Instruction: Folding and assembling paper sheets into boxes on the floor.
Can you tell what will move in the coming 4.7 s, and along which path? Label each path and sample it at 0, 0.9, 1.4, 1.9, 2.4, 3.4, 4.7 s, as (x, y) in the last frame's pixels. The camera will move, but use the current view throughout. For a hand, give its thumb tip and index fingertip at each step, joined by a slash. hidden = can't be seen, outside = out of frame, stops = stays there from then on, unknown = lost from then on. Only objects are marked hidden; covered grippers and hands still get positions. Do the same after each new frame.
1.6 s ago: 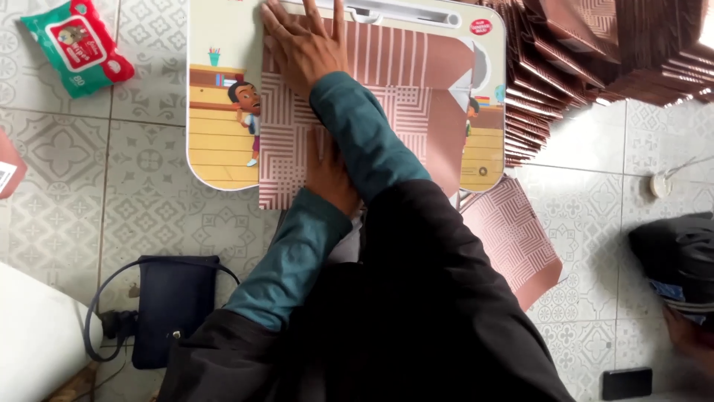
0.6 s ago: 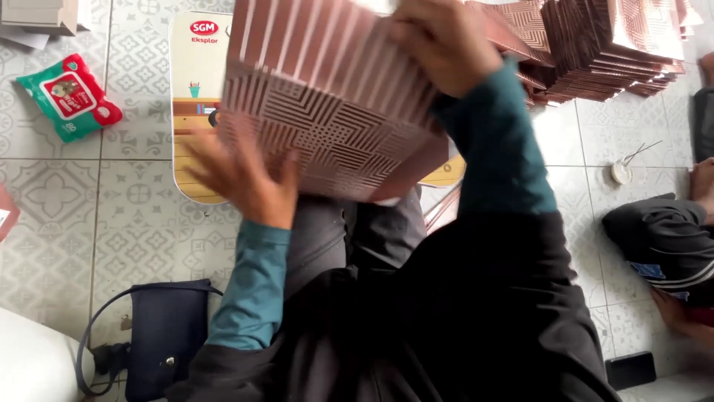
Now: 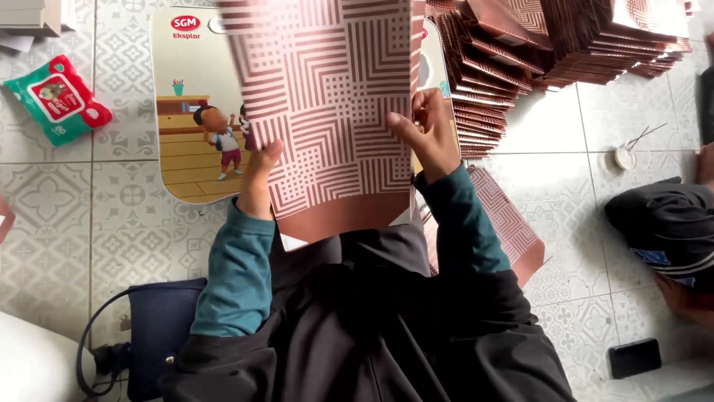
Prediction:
rose-gold patterned paper bag: (329, 106) (317, 95) (311, 96) (312, 97) (312, 93) (309, 115) (330, 105)
left hand: (274, 151)/(268, 131) (269, 122)/(258, 87) (265, 114)/(258, 96) (273, 127)/(263, 102) (266, 158)/(270, 125) (292, 158)/(271, 116) unknown
right hand: (393, 115)/(412, 108) (360, 96)/(370, 53) (278, 78)/(256, 44) (278, 78)/(261, 45) (281, 77)/(266, 45) (287, 81)/(288, 78) (311, 179)/(306, 147)

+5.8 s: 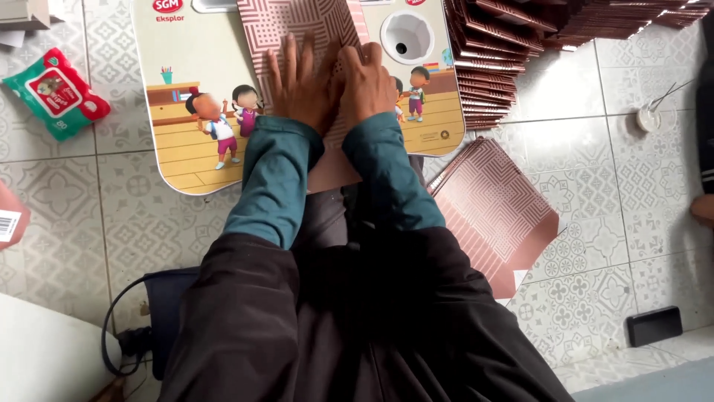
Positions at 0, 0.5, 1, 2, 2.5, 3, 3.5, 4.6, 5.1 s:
rose-gold patterned paper bag: (318, 67) (325, 86) (323, 84) (330, 77) (327, 75) (501, 244) (434, 252) (426, 268) (410, 241)
left hand: (341, 73)/(332, 39) (331, 77)/(331, 40) (331, 77)/(322, 48) (349, 79)/(350, 43) (345, 85)/(344, 57) (429, 283)/(440, 195) (490, 388)/(516, 331) (390, 320)/(393, 326) (407, 334)/(385, 288)
right hand: (353, 73)/(346, 58) (341, 72)/(341, 40) unknown

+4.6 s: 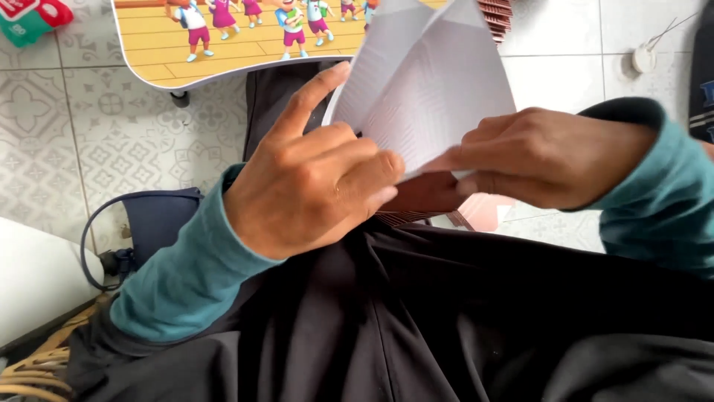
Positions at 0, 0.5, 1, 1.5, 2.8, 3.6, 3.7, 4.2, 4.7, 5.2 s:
rose-gold patterned paper bag: (422, 112) (404, 105) (411, 100) (419, 96) (406, 120) (407, 143) (407, 140) (406, 142) (399, 168) (394, 205)
left hand: (387, 171)/(390, 160) (404, 200)/(379, 156) (390, 169)/(375, 174) (385, 157)/(374, 168) (409, 136)/(409, 134) (401, 159)/(400, 149) (400, 152)/(393, 153) (388, 159)/(397, 162) (376, 145)/(382, 92) (377, 154)/(398, 138)
right hand: (478, 189)/(436, 174) (425, 196)/(430, 156) (415, 191)/(412, 172) (423, 175)/(427, 173) (428, 149)/(434, 141) (439, 163)/(444, 153) (442, 161)/(445, 153) (421, 165)/(417, 161) (408, 217)/(412, 210) (419, 152)/(423, 134)

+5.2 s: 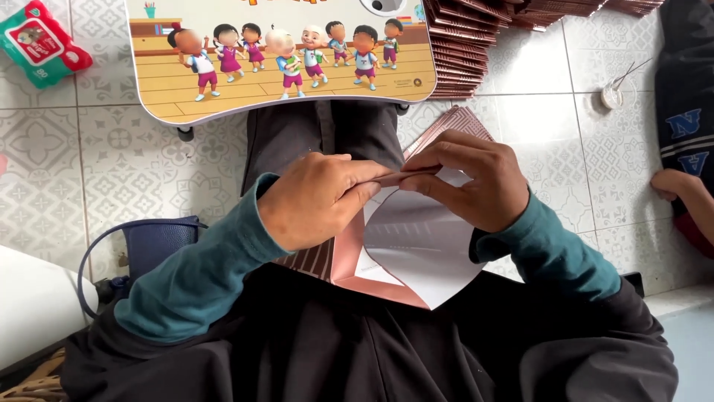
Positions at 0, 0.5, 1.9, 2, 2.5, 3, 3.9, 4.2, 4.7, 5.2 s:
rose-gold patterned paper bag: (385, 234) (387, 235) (391, 145) (399, 149) (416, 171) (399, 167) (393, 163) (403, 159) (395, 164) (365, 188)
left hand: (369, 189)/(387, 176) (363, 184)/(347, 201) (380, 199)/(373, 219) (386, 204)/(375, 226) (402, 225)/(384, 235) (376, 192)/(394, 163) (373, 223)/(371, 202) (380, 211)/(371, 209) (372, 206)/(375, 196) (356, 183)/(360, 184)
right hand: (406, 188)/(408, 173) (408, 174)/(411, 177) (435, 86)/(421, 58) (434, 96)/(432, 64) (438, 253)/(417, 249) (444, 207)/(411, 174) (402, 234)/(399, 206) (401, 231)/(401, 220) (412, 219)/(413, 220) (411, 203)/(412, 180)

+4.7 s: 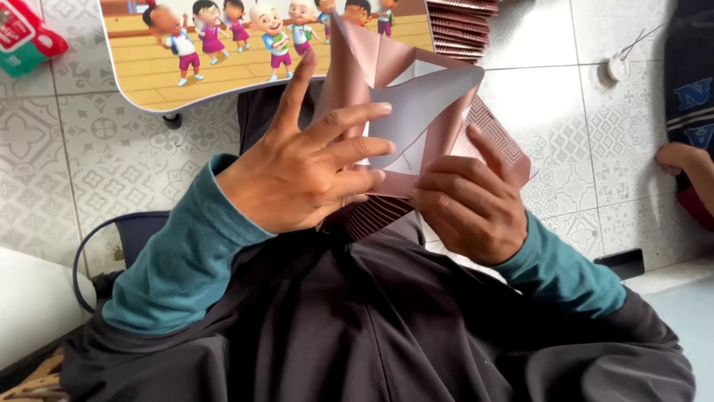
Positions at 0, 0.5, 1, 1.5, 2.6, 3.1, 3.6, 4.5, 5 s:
rose-gold patterned paper bag: (396, 134) (364, 159) (375, 138) (372, 141) (384, 144) (388, 158) (369, 181) (380, 215) (392, 225)
left hand: (372, 179)/(375, 169) (355, 154)/(358, 155) (389, 166)/(382, 162) (382, 162)/(389, 172) (383, 183)/(388, 182) (392, 197)/(396, 181) (348, 146)/(368, 123) (355, 160)/(380, 150) (368, 166)/(378, 167)
right hand: (414, 193)/(415, 193) (413, 175)/(414, 150) (411, 176)/(419, 160) (411, 179)/(420, 175) (426, 196)/(443, 183) (418, 203)/(413, 190) (391, 249)/(388, 225) (400, 149)/(404, 142) (387, 160)/(389, 159)

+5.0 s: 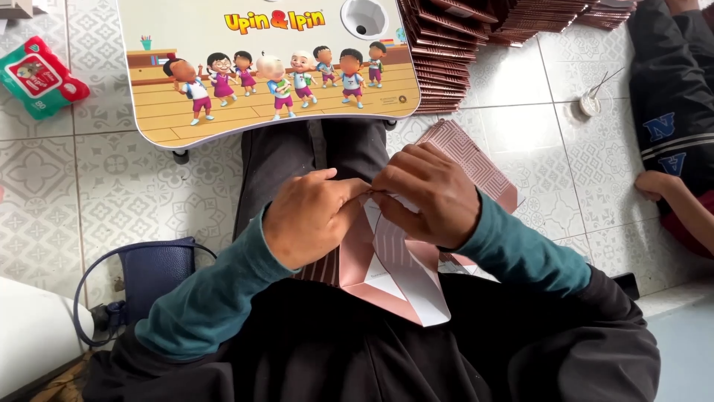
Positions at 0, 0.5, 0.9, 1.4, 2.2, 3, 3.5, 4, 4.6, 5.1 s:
rose-gold patterned paper bag: (382, 251) (378, 248) (384, 251) (381, 255) (323, 60) (322, 67) (321, 67) (369, 7) (302, 44) (319, 74)
left hand: (358, 196)/(367, 197) (355, 195)/(365, 193) (360, 197)/(367, 194) (360, 196)/(373, 189) (296, 145)/(256, 89) (287, 111)/(287, 78) (282, 98)/(288, 87) (314, 117)/(317, 82) (276, 140)/(255, 70) (271, 123)/(285, 95)
right hand: (374, 191)/(376, 190) (416, 176)/(419, 187) (397, 185)/(401, 190) (394, 181)/(392, 184) (370, 135)/(372, 134) (363, 98)/(362, 73) (368, 93)/(365, 75) (410, 8)/outside (364, 76)/(351, 65) (370, 136)/(365, 85)

